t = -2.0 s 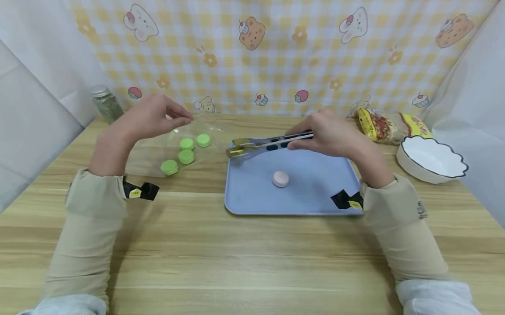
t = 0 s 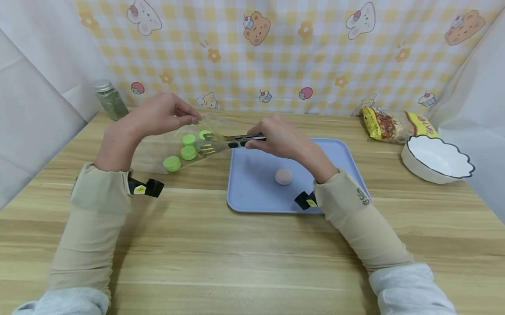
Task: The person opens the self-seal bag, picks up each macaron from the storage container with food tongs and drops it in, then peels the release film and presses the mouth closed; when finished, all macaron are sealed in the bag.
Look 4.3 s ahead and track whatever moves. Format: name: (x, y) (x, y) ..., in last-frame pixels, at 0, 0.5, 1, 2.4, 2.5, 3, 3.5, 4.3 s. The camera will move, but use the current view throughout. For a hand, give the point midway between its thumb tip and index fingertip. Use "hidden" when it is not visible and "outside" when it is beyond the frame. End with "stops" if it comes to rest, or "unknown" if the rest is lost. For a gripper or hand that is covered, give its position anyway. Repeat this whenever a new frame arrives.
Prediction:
metal food tongs: (236, 142) (238, 142) (237, 141) (235, 140) (236, 142) (232, 143) (252, 136) (352, 163)
right hand: (242, 143) (247, 142) (244, 143) (243, 143) (243, 145) (239, 145) (264, 136) (374, 163)

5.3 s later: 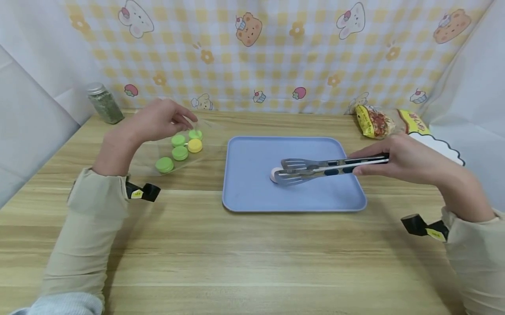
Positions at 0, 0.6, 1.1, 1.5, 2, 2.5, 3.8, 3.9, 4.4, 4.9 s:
metal food tongs: (333, 167) (331, 162) (328, 157) (306, 146) (274, 140) (259, 135) (231, 148) (231, 148) (232, 153) (231, 153)
pink macaron: (277, 175) (278, 167) (276, 161) (259, 149) (232, 143) (220, 139) (192, 155) (192, 155) (193, 161) (193, 161)
left hand: (185, 124) (186, 127) (190, 129) (190, 129) (190, 126) (189, 126) (194, 131) (195, 132) (197, 136) (198, 137)
right hand: (350, 167) (349, 163) (347, 159) (323, 148) (288, 140) (272, 136) (244, 146) (242, 148) stops

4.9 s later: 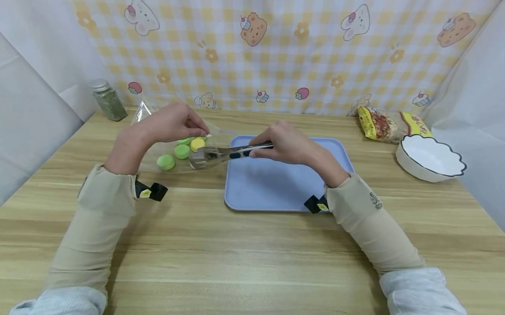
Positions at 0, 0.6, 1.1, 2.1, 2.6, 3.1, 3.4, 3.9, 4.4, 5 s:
metal food tongs: (235, 152) (228, 154) (250, 147) (393, 147) (386, 158) (387, 169) stops
left hand: (202, 135) (202, 136) (201, 135) (198, 132) (199, 132) (199, 131) (201, 130) (199, 133) (200, 134) (195, 172)
right hand: (246, 151) (237, 155) (263, 148) (415, 151) (405, 169) (399, 183) (378, 156) (243, 114) (207, 127) (218, 128)

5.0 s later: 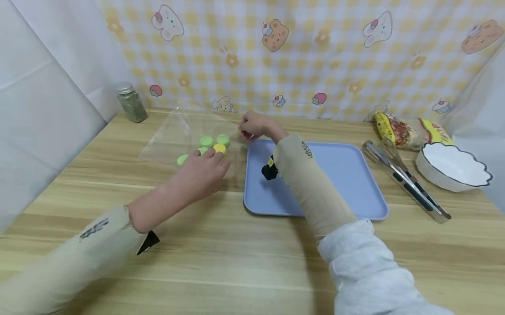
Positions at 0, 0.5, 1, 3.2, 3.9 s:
clear self-seal bag: (196, 142) (196, 140) (206, 141) (203, 125) (211, 125)
yellow macaron: (219, 149) (219, 149) (222, 155) (216, 173) (221, 165)
pink macaron: hidden hidden hidden (196, 170) (205, 164)
green macarons: (204, 148) (204, 148) (217, 145) (197, 178) (201, 173)
left hand: (218, 175) (218, 170) (206, 166) (140, 77) (152, 78)
right hand: (238, 131) (239, 129) (242, 120) (260, 104) (258, 99)

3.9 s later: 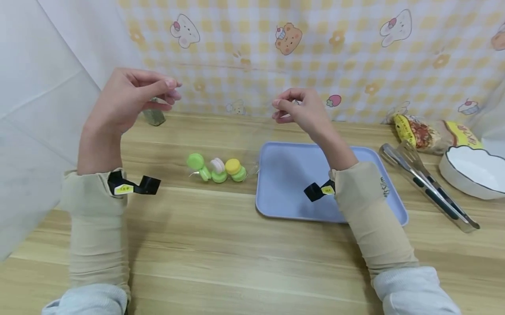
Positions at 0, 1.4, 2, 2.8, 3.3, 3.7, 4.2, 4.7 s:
clear self-seal bag: (223, 127) (225, 147) (223, 150) (224, 153) (225, 153) (223, 152) (222, 150) (224, 144)
left hand: (170, 83) (213, 135) (218, 146) (220, 149) (222, 153) (223, 151) (221, 148) (219, 140)
right hand: (269, 101) (213, 121) (215, 134) (228, 144) (230, 141) (236, 133) (235, 129) (242, 118)

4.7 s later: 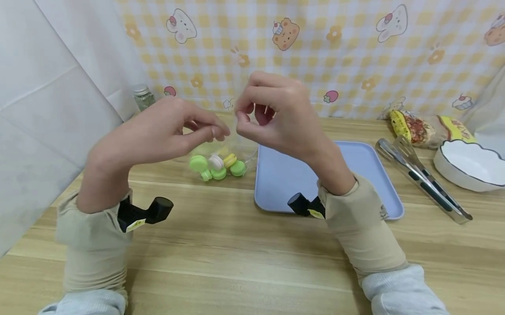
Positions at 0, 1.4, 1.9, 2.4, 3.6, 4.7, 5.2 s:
clear self-seal bag: (223, 138) (224, 135) (225, 135) (225, 133) (222, 132) (218, 129) (219, 129)
thin release film strip: (234, 123) (235, 115) (240, 112) (241, 104) (263, 91) (276, 83) (281, 80)
left hand: (218, 135) (224, 120) (222, 121) (207, 114) (184, 100) (168, 84) (165, 81)
right hand: (242, 112) (240, 111) (245, 111) (249, 104) (284, 85) (310, 74) (319, 70)

